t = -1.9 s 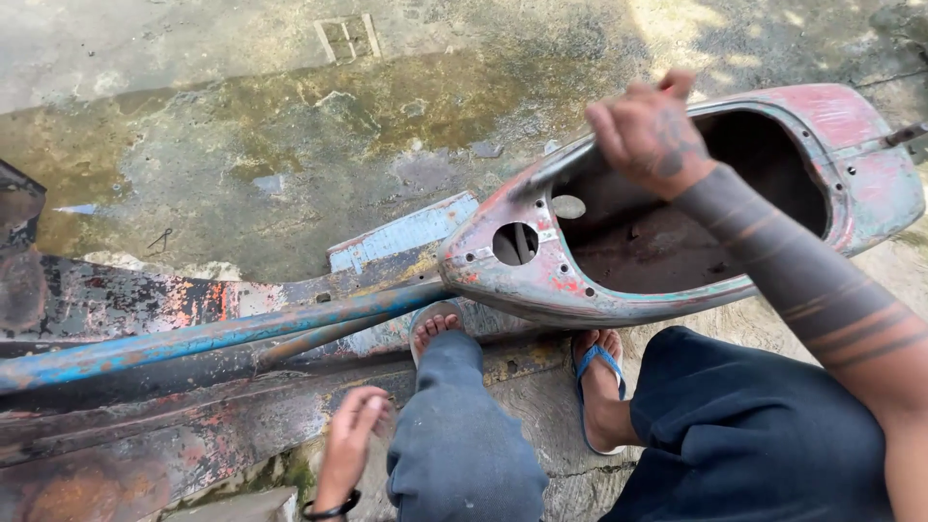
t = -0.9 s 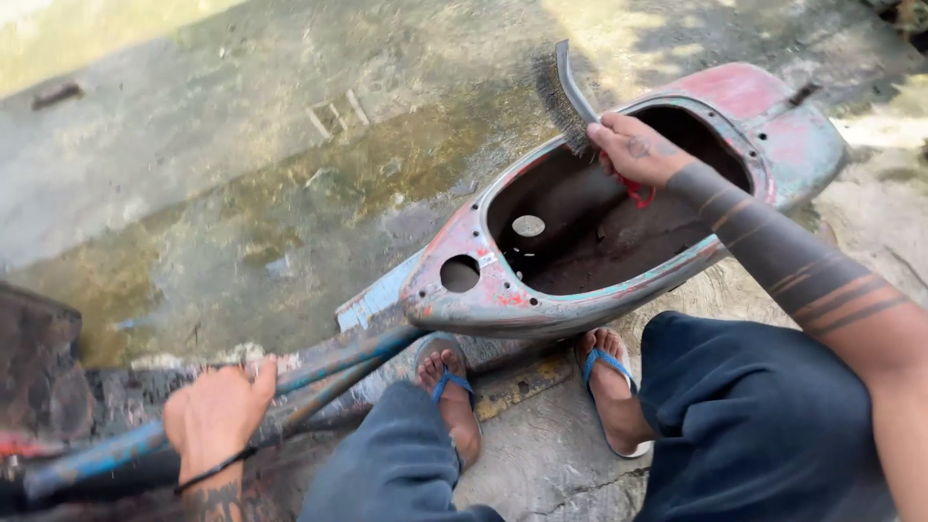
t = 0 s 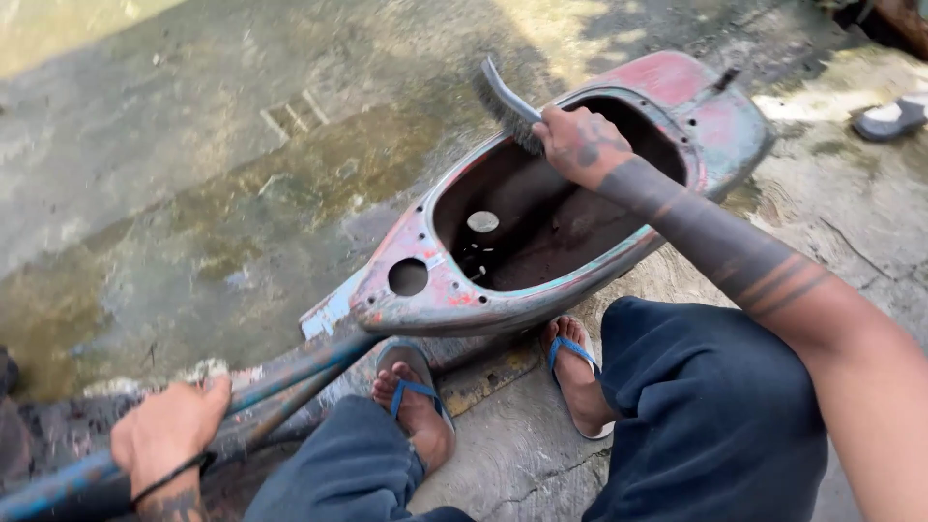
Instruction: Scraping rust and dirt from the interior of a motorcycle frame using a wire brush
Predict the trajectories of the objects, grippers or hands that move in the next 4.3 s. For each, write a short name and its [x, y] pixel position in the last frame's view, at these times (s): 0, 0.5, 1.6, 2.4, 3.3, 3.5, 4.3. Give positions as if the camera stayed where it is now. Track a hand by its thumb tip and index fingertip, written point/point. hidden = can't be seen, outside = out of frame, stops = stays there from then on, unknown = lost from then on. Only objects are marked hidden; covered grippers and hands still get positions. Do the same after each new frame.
left hand: [222, 372]/[197, 416] [252, 349]/[226, 355] [395, 346]/[375, 351] [396, 344]/[367, 352] stops
right hand: [531, 131]/[548, 143] [534, 122]/[558, 132] [526, 133]/[509, 87] [530, 110]/[521, 64] [539, 121]/[537, 77] [527, 129]/[523, 85] [512, 128]/[503, 83]

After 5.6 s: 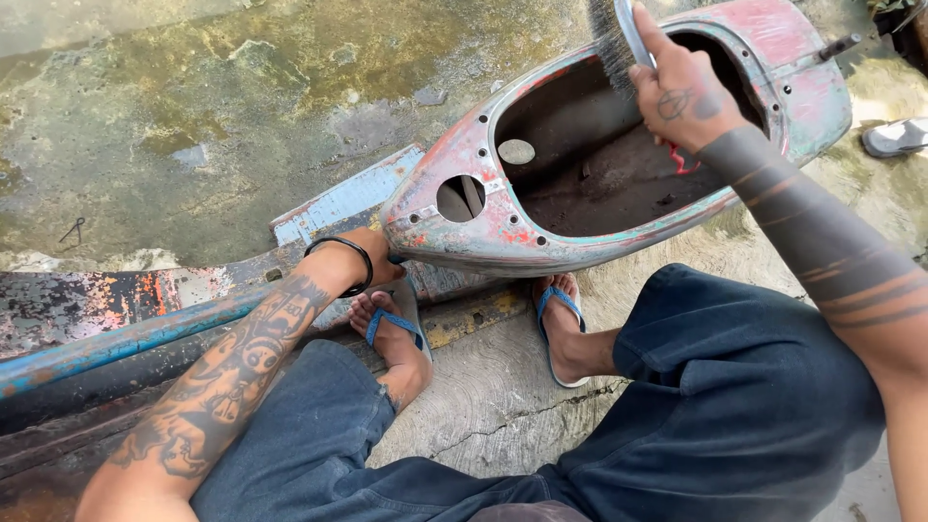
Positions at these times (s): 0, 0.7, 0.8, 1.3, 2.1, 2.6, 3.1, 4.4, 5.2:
wire brush with red and grey handle: [634, 55] [622, 60] [617, 62] [620, 47] [650, 45] [648, 52] [537, 112] [541, 101] [664, 66]
right hand: [635, 72]/[629, 12] [628, 80]/[621, 20] [630, 81]/[627, 18] [635, 83]/[628, 18] [662, 74]/[654, 9] [649, 76]/[647, 23] [558, 129]/[535, 65] [593, 126]/[552, 48] [659, 77]/[645, 29]

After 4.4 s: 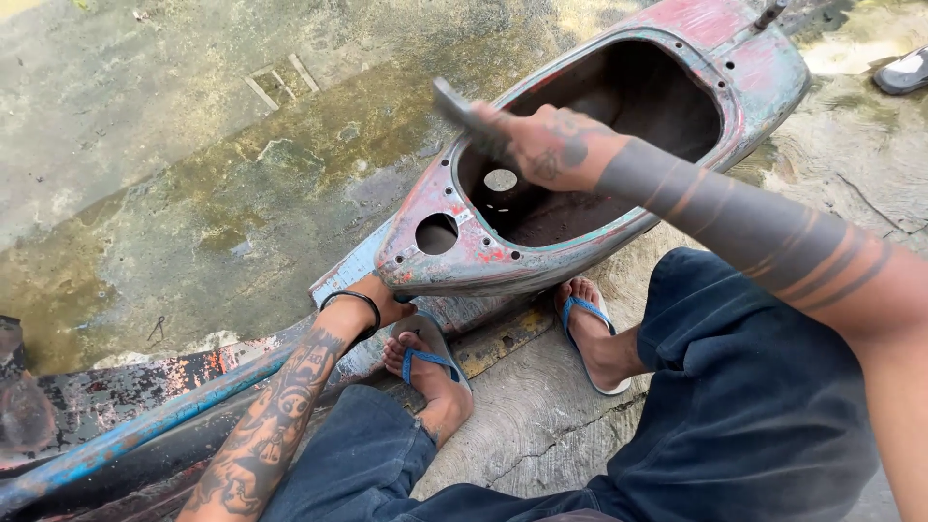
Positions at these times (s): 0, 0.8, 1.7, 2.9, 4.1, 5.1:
wire brush with red and grey handle: [486, 130] [596, 70] [709, 63] [873, 64] [844, 51] [866, 38]
left hand: [414, 307]/[386, 314] [413, 305]/[392, 308] [411, 305]/[404, 296] [422, 275]/[406, 191] [438, 281]/[416, 250] [443, 279]/[418, 253]
right hand: [535, 139]/[484, 85] [592, 82]/[571, 45] [720, 47]/[711, 70] [886, 57]/[874, 58] [847, 47]/[844, 52] [881, 27]/[881, 35]

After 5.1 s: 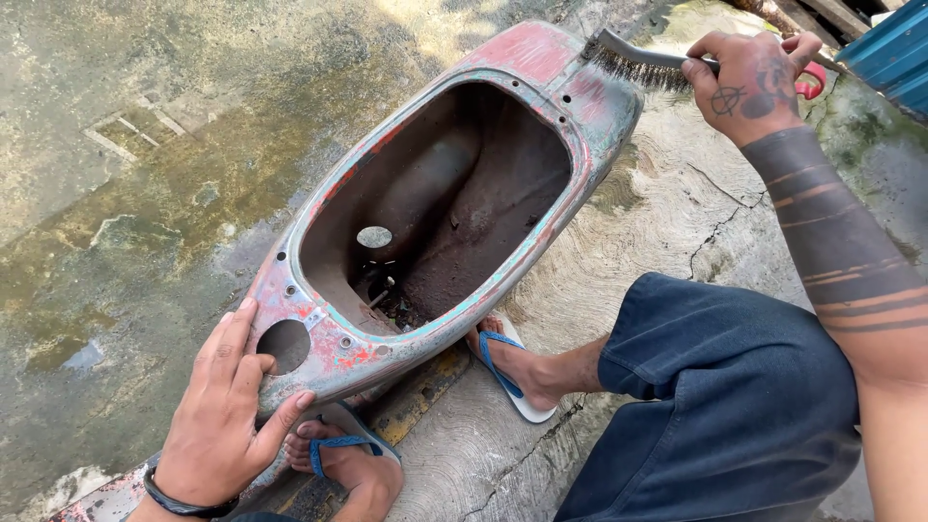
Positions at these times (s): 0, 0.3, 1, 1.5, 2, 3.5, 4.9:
wire brush with red and grey handle: [679, 67] [673, 69] [633, 72] [630, 66] [628, 64] [620, 56] [614, 63]
right hand: [688, 57]/[690, 63] [684, 61]/[685, 68] [632, 73]/[629, 65] [634, 71]/[631, 65] [624, 70]/[626, 63] [618, 68]/[623, 65] [617, 71]/[624, 78]

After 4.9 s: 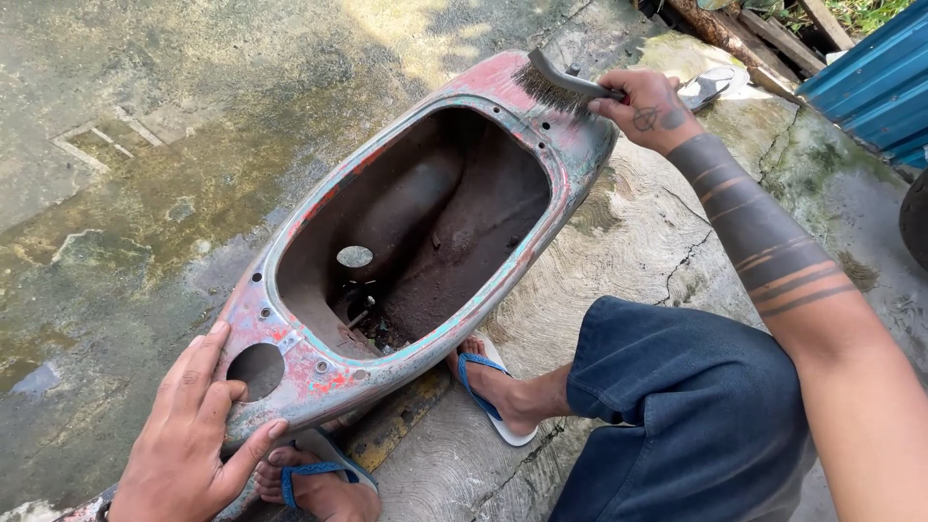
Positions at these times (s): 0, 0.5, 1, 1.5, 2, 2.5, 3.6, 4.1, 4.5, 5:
wire brush with red and grey handle: [592, 91] [590, 90] [632, 82] [633, 82] [632, 46] [623, 59] [603, 27] [599, 29] [593, 21] [586, 34]
right hand: [594, 99]/[601, 106] [587, 98]/[594, 105] [625, 92]/[630, 91] [625, 90]/[629, 89] [635, 61]/[629, 63] [626, 69]/[623, 67] [599, 38]/[597, 33] [594, 43]/[592, 27] [590, 40]/[587, 19] [585, 47]/[576, 28]

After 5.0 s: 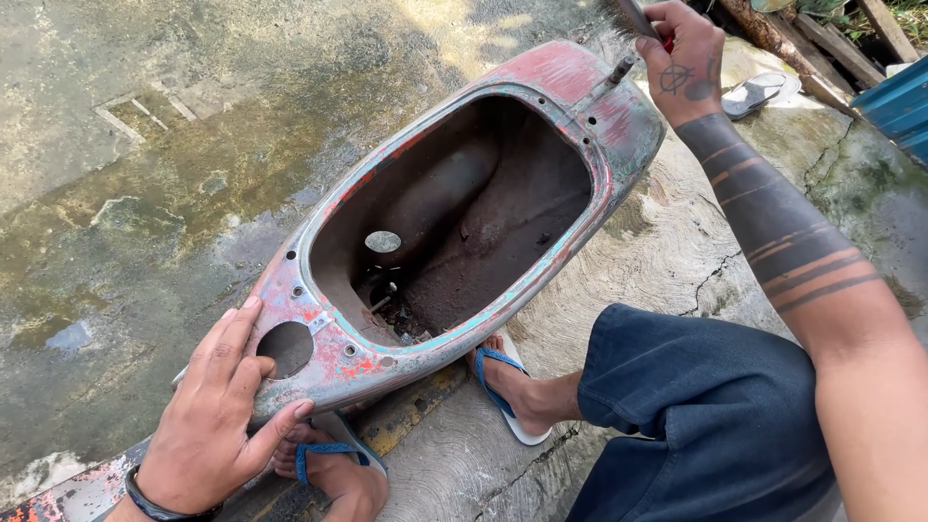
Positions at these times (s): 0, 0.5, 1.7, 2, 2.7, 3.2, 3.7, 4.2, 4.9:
wire brush with red and grey handle: [644, 26] [647, 29] [650, 27] [658, 32] [680, 43] [799, 15] [659, 145] [617, 236] [582, 404]
right hand: [640, 40]/[634, 19] [647, 40]/[643, 19] [645, 35]/[663, 48] unknown

